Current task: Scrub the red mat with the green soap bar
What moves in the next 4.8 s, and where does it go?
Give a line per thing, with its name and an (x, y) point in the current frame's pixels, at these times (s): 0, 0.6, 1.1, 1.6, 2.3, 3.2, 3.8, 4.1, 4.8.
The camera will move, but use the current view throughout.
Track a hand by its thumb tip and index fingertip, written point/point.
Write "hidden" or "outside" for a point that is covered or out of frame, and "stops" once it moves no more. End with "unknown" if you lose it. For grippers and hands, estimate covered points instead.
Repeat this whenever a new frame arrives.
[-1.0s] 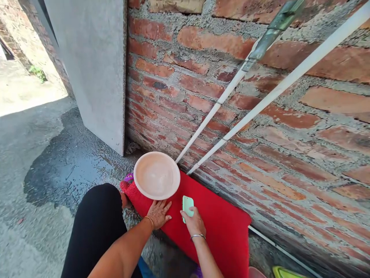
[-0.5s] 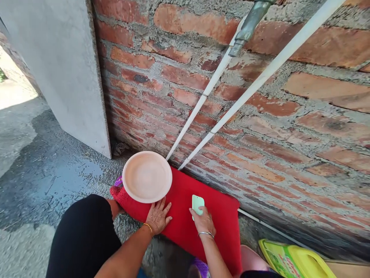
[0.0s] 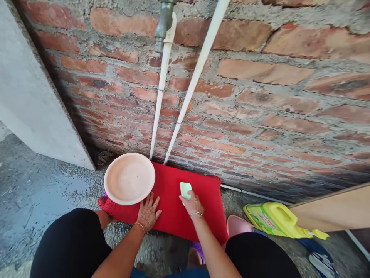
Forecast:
green soap bar: (186, 191) (188, 210) (177, 219) (184, 225) (190, 226) (210, 227) (153, 205) (164, 205) (172, 210)
left hand: (159, 209)/(158, 197) (149, 222)/(153, 205) (146, 218)/(141, 208) (147, 220)/(142, 207) (146, 219)/(141, 208) (148, 222)/(142, 208) unknown
right hand: (182, 196)/(187, 194) (187, 222)/(191, 211) (177, 233)/(180, 222) (186, 244)/(188, 233) (193, 243)/(194, 233) (211, 239)/(211, 236) (156, 216)/(156, 209) (166, 216)/(166, 208) (169, 220)/(173, 215)

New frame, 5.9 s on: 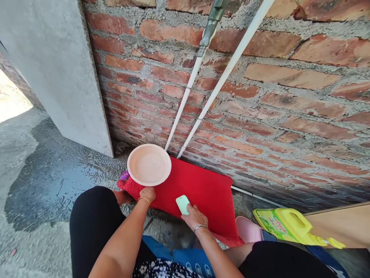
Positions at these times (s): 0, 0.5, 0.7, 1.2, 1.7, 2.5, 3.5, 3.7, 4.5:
green soap bar: (183, 205) (172, 204) (186, 206) (182, 203) (173, 198) (186, 192) (190, 183) (176, 175) (174, 174)
right hand: (184, 215)/(185, 210) (175, 215)/(175, 209) (186, 216)/(187, 212) (183, 212)/(184, 207) (174, 209)/(176, 203) (183, 199)/(187, 197) (186, 188)/(189, 187) (173, 182)/(175, 179) (173, 180)/(174, 176)

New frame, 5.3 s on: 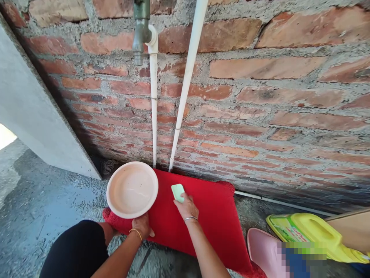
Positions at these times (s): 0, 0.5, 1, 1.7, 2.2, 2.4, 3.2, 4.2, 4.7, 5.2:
green soap bar: (179, 193) (170, 181) (233, 202) (193, 191) (203, 197) (168, 191) (201, 193) (228, 197) (179, 190) (237, 210)
right hand: (175, 200)/(179, 196) (168, 188)/(171, 183) (224, 199)/(231, 203) (191, 198)/(195, 195) (200, 202)/(204, 201) (168, 201)/(171, 194) (196, 198)/(200, 196) (223, 200)/(229, 200) (179, 200)/(180, 193) (233, 214)/(237, 214)

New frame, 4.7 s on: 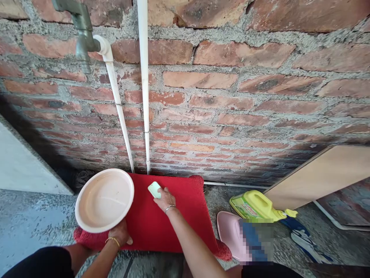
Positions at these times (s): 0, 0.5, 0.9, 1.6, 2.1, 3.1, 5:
green soap bar: (156, 190) (203, 198) (140, 192) (141, 195) (142, 197) (204, 220) (177, 218)
right hand: (155, 200)/(157, 192) (200, 202)/(204, 202) (139, 202)/(142, 195) unknown

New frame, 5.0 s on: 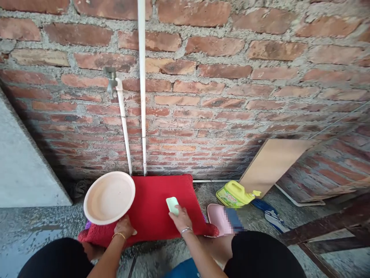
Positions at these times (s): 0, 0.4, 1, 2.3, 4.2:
green soap bar: (173, 206) (165, 204) (169, 212) (163, 207) (202, 199)
left hand: (132, 234)/(128, 220) (131, 230)/(121, 226) (128, 238)/(123, 226) stops
right hand: (172, 212)/(175, 207) (166, 212)/(168, 205) (173, 216)/(176, 212) (164, 219)/(164, 207) (200, 201)/(202, 199)

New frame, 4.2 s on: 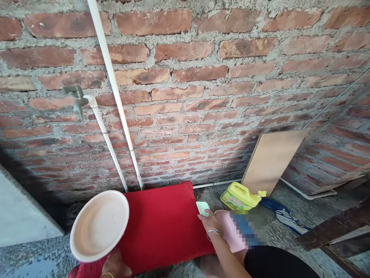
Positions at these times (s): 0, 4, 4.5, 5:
green soap bar: (203, 209) (199, 234) (193, 227) (191, 241)
right hand: (201, 213)/(204, 209) (211, 246)/(197, 230) (206, 240)/(193, 224) (196, 241)/(194, 232)

